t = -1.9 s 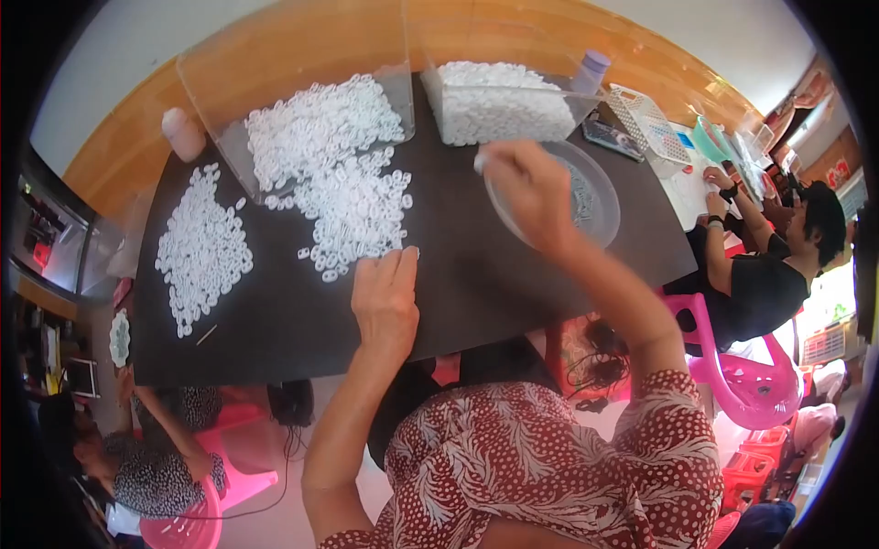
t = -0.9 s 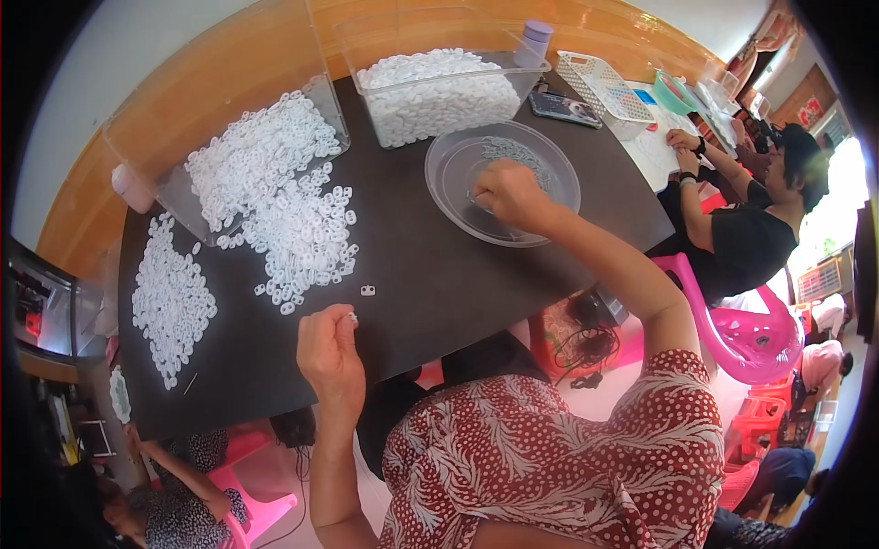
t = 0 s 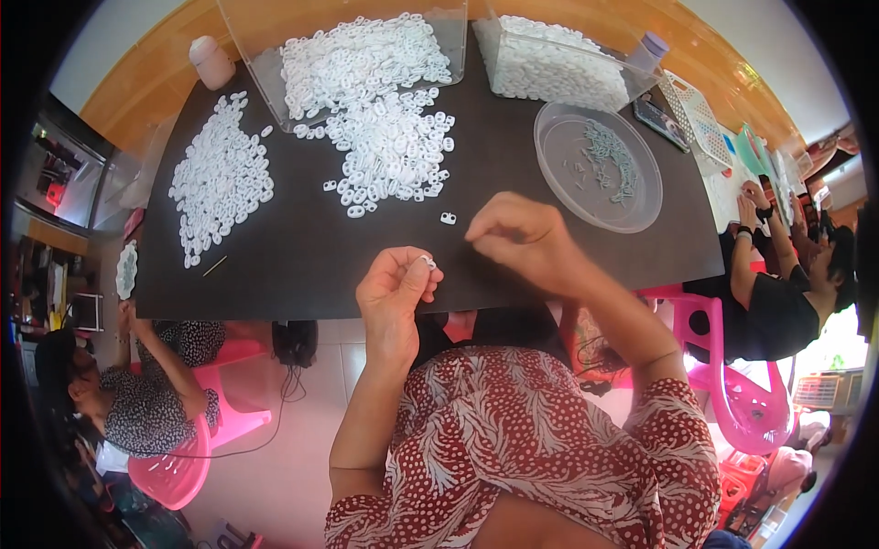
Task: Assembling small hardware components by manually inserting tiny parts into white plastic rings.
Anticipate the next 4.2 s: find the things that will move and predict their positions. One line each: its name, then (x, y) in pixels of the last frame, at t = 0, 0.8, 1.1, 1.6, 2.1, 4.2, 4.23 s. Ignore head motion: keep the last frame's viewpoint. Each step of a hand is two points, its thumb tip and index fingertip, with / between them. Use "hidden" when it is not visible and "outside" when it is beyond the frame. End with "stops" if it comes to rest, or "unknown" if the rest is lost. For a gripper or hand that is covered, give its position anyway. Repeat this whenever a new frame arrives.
white plastic two-hole insert: (427, 261) (425, 274) (425, 273) (410, 256) (409, 255) (430, 270) (431, 270)
small metal spring: hidden (431, 274) (425, 266) (417, 253) (417, 252) (437, 263) (437, 263)
white oval plastic shell: hidden hidden hidden (447, 145) (451, 144) (446, 250) (446, 251)
left hand: (422, 258)/(427, 259) (423, 272)/(427, 272) (424, 273)/(423, 272) (404, 252)/(408, 252) (404, 252)/(409, 249) (424, 270)/(424, 258) (424, 271)/(424, 259)
right hand: (481, 242)/(477, 236) (435, 273)/(437, 265) (433, 274)/(435, 266) (461, 152)/(462, 154) (461, 151)/(463, 144) (455, 246)/(444, 238) (455, 246)/(444, 238)

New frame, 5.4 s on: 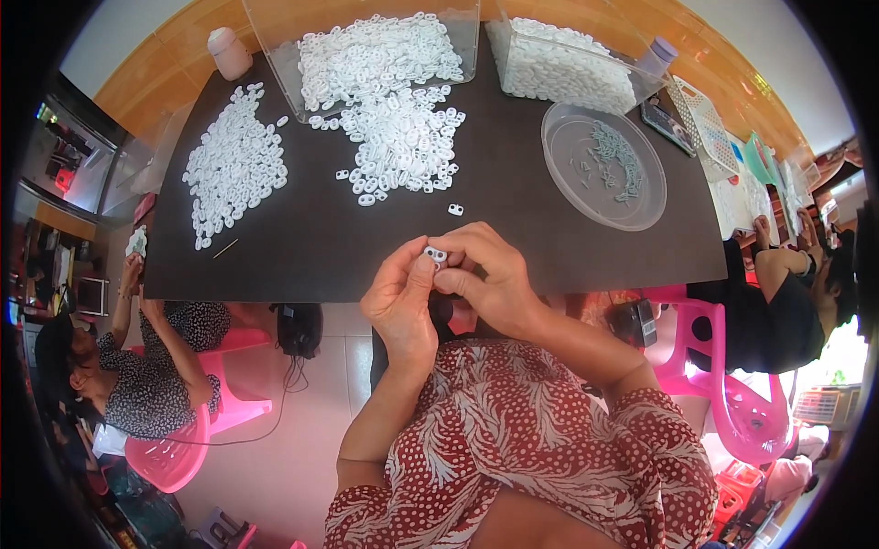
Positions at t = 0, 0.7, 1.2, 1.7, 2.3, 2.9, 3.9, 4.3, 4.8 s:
white plastic two-hole insert: (435, 265) (438, 273) (437, 276) (436, 277) (433, 284) (431, 284) hidden hidden hidden
white oval plastic shell: (435, 254) (437, 262) (435, 267) (433, 271) (429, 275) (428, 279) (597, 24) hidden hidden
white plastic two-hole insert: (456, 210) (456, 210) (456, 210) (456, 210) (456, 210) (456, 210) hidden hidden (454, 266)
left hand: (427, 256)/(425, 238) (421, 271)/(421, 251) (422, 276)/(422, 257) (421, 283)/(421, 266) (416, 285)/(417, 264) (415, 290)/(418, 273) (453, 219)/(462, 212) (452, 235)/(453, 230) (448, 260)/(452, 254)
right hand: (444, 273)/(437, 247) (444, 281)/(439, 249) (444, 284)/(438, 252) (441, 282)/(435, 256) (434, 289)/(436, 260) (428, 286)/(434, 265) (604, 18)/(608, 11) (595, 129)/(592, 122) (571, 167)/(570, 166)

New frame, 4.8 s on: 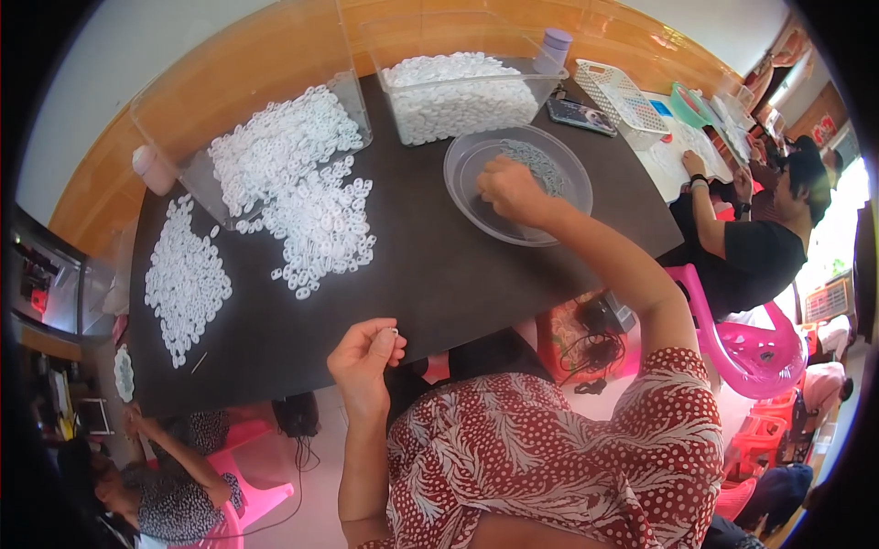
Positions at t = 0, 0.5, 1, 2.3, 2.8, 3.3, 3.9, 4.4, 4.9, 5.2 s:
white plastic two-hole insert: (394, 332) (380, 333) (368, 339) (360, 347) (366, 349) (360, 344) (355, 339) stops
small metal spring: hidden hidden hidden (376, 342) (377, 343) (372, 338) (367, 330) stops
left hand: (388, 328)/(392, 321) (373, 326)/(378, 317) (358, 334)/(363, 323) (362, 343)/(367, 336) (369, 347)/(372, 340) (363, 342)/(370, 335) (354, 335)/(361, 330) stops
right hand: (490, 194)/(489, 193) (494, 186)/(496, 182) (397, 323)/(390, 317) (383, 340)/(375, 323) (383, 343)/(375, 327) (382, 337)/(378, 329) (378, 278)/(369, 269) (383, 234)/(375, 226) (351, 259)/(349, 250) (339, 270)/(343, 258)

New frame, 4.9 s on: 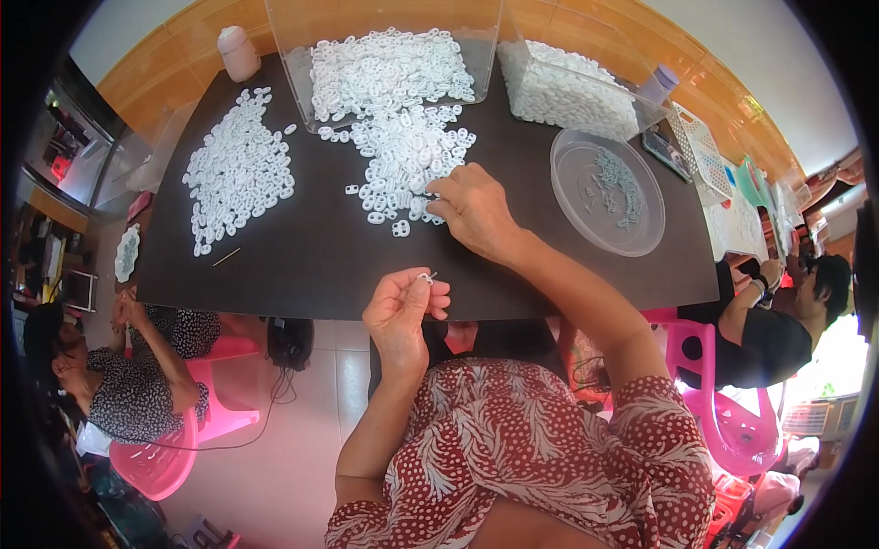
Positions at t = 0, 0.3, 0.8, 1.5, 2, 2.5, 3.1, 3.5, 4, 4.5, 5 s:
white plastic two-hole insert: (426, 277) (424, 280) (424, 280) (422, 271) (421, 274) (421, 274) (425, 276) (430, 282) (429, 285) (431, 284) (440, 290)
white oval plastic shell: hidden hidden hidden (462, 220) (462, 232) (458, 233) (448, 263) (441, 266) (439, 270) (435, 278) (440, 284)
left hand: (421, 276)/(426, 272) (421, 278)/(426, 274) (420, 280)/(425, 275) (416, 270)/(422, 267) (416, 273)/(422, 270) (417, 274)/(422, 269) (424, 278)/(423, 265) (431, 285)/(428, 274) (431, 288)/(427, 277) (433, 286)/(426, 270) (440, 292)/(434, 270)
right hand: (435, 204)/(435, 194) (416, 210)/(425, 200) (433, 203)/(439, 197) (472, 209)/(472, 207) (479, 215)/(474, 207) (464, 233)/(469, 229) (456, 260)/(451, 252) (452, 264)/(447, 259) (450, 268)/(446, 261) (445, 279)/(440, 273) (455, 282)/(447, 278)

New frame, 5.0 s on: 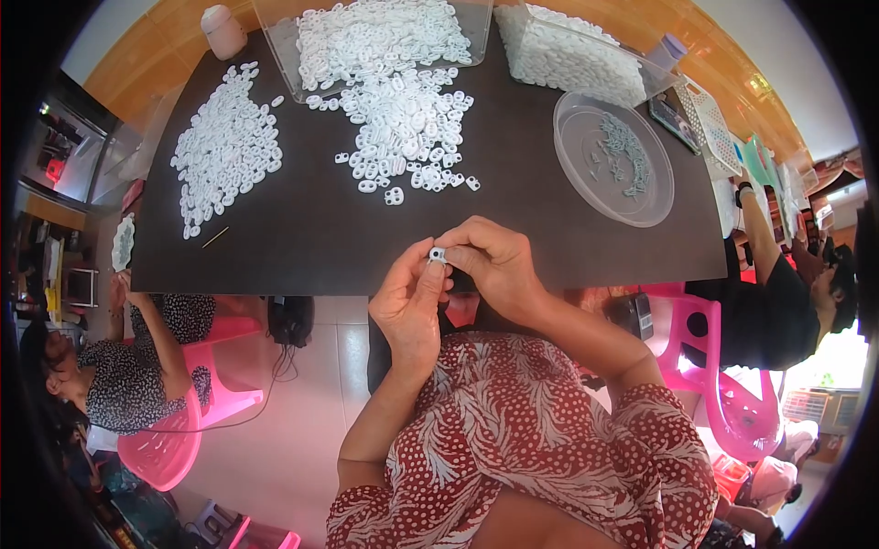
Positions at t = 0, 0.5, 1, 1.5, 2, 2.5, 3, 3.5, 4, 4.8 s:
white plastic two-hole insert: (437, 261) (435, 265) (438, 270) (439, 270) (432, 272) (437, 277) (439, 283) (426, 276) hidden hidden
white oval plastic shell: (437, 254) (434, 254) (434, 259) (435, 262) (431, 263) (435, 270) (437, 279) (426, 275) (550, 106) hidden
left hand: (437, 263)/(430, 239) (422, 260)/(422, 240) (421, 268)/(421, 248) (425, 273)/(422, 254) (416, 276)/(418, 256) (419, 282)/(423, 260) (420, 292)/(427, 271) (412, 286)/(419, 268) (389, 200)/(385, 192) (394, 199)/(390, 196)
right hand: (453, 252)/(444, 248) (444, 274)/(438, 247) (445, 274)/(441, 247) (446, 271)/(442, 249) (436, 282)/(434, 247) (438, 281)/(442, 257) (436, 287)/(445, 265) (426, 281)/(436, 265) (556, 114)/(565, 106) (619, 80)/(620, 74)

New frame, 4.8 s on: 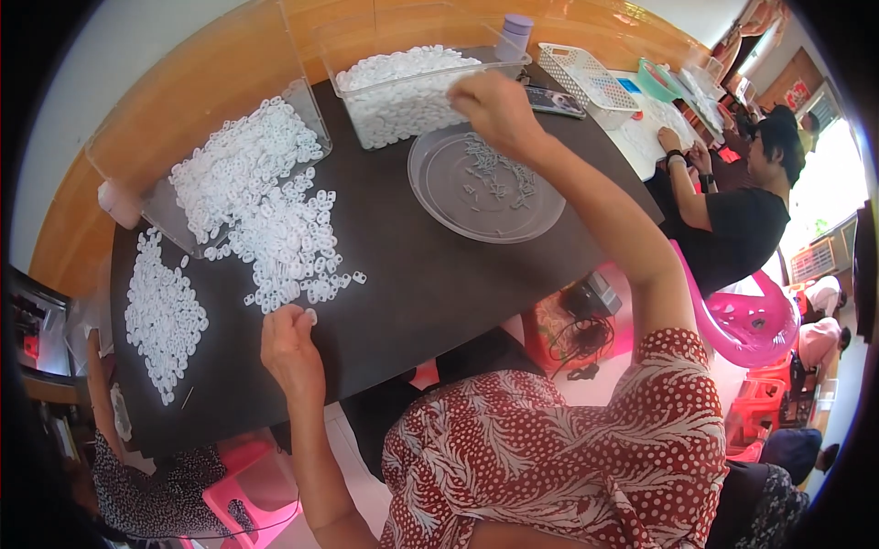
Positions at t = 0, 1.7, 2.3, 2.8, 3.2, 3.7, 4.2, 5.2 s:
white plastic two-hole insert: (310, 316) (345, 353) (350, 360) (343, 366) (345, 367) (352, 369) (349, 368) (334, 369)
left hand: (304, 317)/(300, 317) (339, 353)/(345, 350) (345, 358)/(341, 349) (338, 366)/(340, 355) (346, 370)/(338, 357) (352, 371)/(345, 359) (351, 371)/(345, 359) (337, 372)/(330, 360)
right hand: (456, 102)/(456, 95) (372, 337)/(366, 333) (363, 355)/(356, 351) (364, 352)/(356, 345) (364, 356)/(355, 347) (365, 365)/(359, 353) (360, 365)/(357, 356) (344, 309)/(337, 303)

